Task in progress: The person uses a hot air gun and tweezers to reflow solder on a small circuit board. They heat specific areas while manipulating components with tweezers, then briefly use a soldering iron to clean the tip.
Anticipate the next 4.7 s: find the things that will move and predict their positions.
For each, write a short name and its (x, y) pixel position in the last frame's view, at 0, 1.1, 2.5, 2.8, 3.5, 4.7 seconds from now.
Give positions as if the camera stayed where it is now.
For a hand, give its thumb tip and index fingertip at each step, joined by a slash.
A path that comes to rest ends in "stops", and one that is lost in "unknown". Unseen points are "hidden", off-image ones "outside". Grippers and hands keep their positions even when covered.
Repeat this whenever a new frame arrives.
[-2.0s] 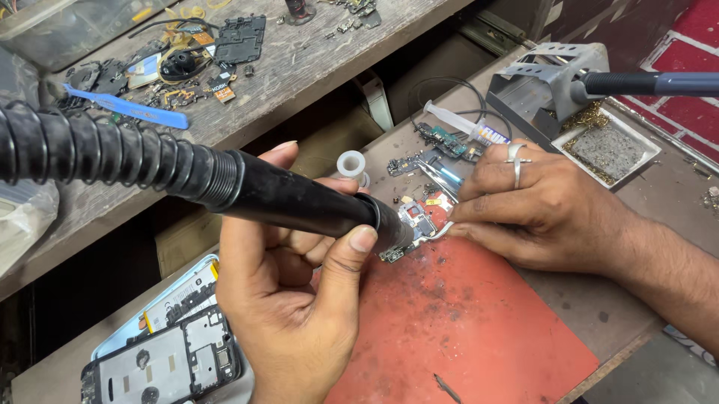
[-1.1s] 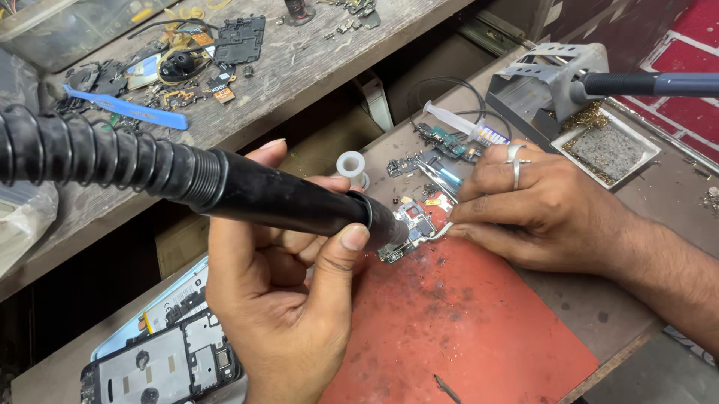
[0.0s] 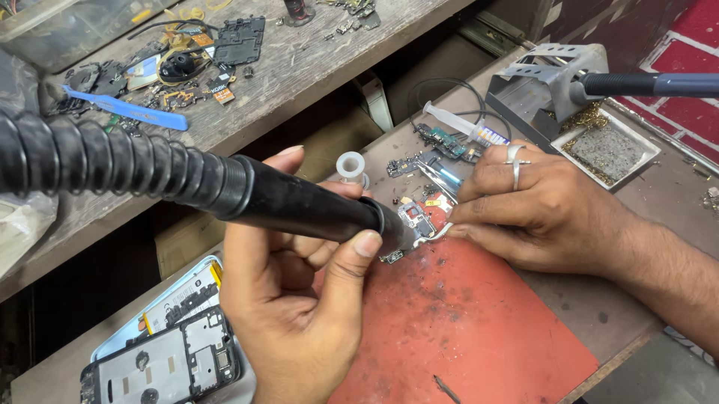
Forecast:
left hand: (367, 235)/(289, 160) (362, 221)/(284, 146) (363, 221)/(282, 146) (362, 222)/(280, 146) (364, 220)/(282, 145) (371, 221)/(290, 145)

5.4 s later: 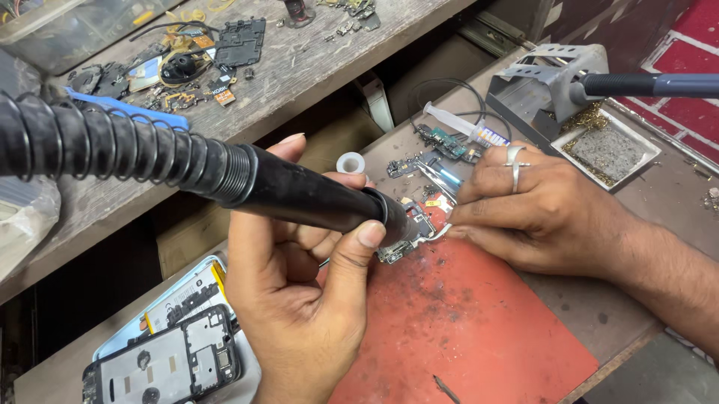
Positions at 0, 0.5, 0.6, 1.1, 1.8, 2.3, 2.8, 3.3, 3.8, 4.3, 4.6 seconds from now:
black hot air gun: (313, 196) (302, 195) (302, 197) (303, 199) (302, 199) (300, 197) (299, 198) (300, 197) (301, 198) (300, 198) (288, 195)
curved metal tweezers: (447, 228) (448, 227) (448, 227) (447, 225) (450, 218) (450, 217) (450, 217) (451, 217) (451, 216) (449, 214) (454, 202)
left hand: (371, 223)/(289, 145) (363, 220)/(280, 143) (363, 220)/(281, 143) (362, 222)/(283, 146) (361, 220)/(283, 146) (360, 219)/(278, 145) (360, 219)/(279, 145) (361, 219)/(278, 144) (361, 220)/(281, 146) (360, 220)/(280, 146) (353, 217)/(267, 143)
right hand: (461, 235)/(459, 226) (462, 235)/(458, 225) (463, 235)/(459, 225) (465, 232)/(454, 219) (472, 224)/(460, 209) (469, 221)/(458, 213) (467, 220)/(462, 214) (469, 220)/(460, 213) (462, 226)/(459, 212) (467, 218)/(459, 209) (468, 205)/(459, 185)

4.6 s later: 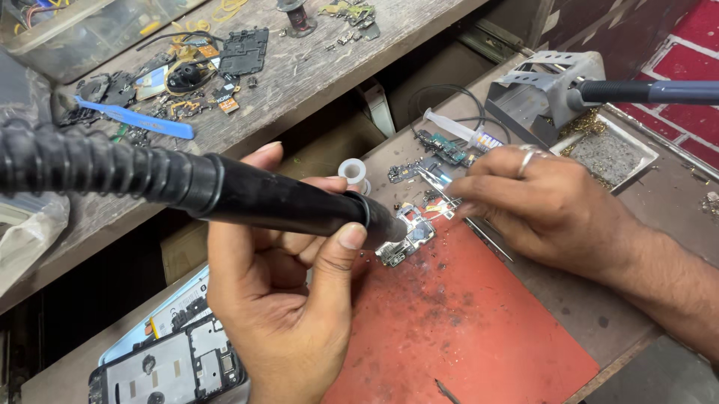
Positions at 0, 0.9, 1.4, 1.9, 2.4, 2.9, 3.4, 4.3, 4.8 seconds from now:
curved metal tweezers: (454, 206) (453, 201) (453, 203) (452, 208) (450, 210) (451, 215) (451, 214) (490, 203) (510, 180)
small square blue-grey chip: (419, 232) (419, 232) (419, 232) (419, 232) (419, 232) (419, 232) (415, 234) (454, 224) (455, 225)
right hand: (467, 209)/(458, 190) (468, 211)/(458, 193) (472, 212)/(457, 195) (465, 219)/(456, 200) (459, 224)/(450, 202) (461, 223)/(454, 209) (460, 222)/(457, 211) (505, 207)/(499, 196) (523, 187)/(519, 172)

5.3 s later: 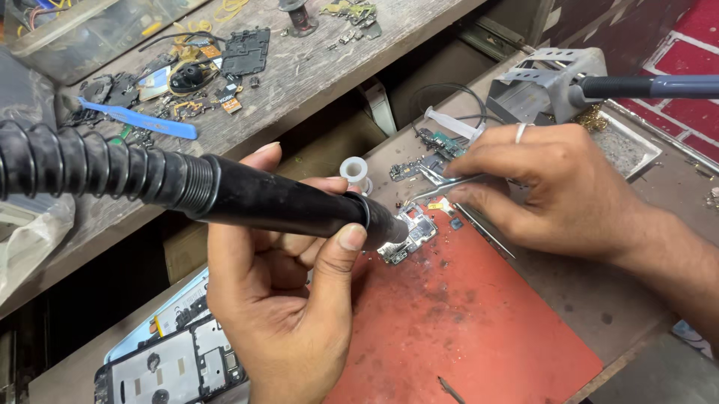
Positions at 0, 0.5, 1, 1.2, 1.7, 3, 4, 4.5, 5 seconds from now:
black hot air gun: (289, 204) (302, 202) (302, 204) (305, 202) (304, 202) (302, 203) (280, 200) stops
curved metal tweezers: (458, 183) (457, 184) (459, 188) (460, 187) (458, 188) (459, 187) (463, 176) (501, 153) (494, 171)
left hand: (353, 224)/(267, 153) (361, 222)/(275, 151) (362, 223)/(274, 154) (363, 226)/(277, 156) (365, 221)/(277, 150) (357, 222)/(268, 150) (341, 220)/(247, 152) (336, 217)/(235, 150) (337, 217)/(235, 146)
right hand: (462, 196)/(459, 172) (474, 191)/(468, 177) (478, 192)/(466, 186) (473, 193)/(465, 185) (474, 193)/(465, 186) (472, 192)/(466, 185) (470, 182)/(470, 176) (520, 176)/(509, 150) (505, 182)/(500, 165)

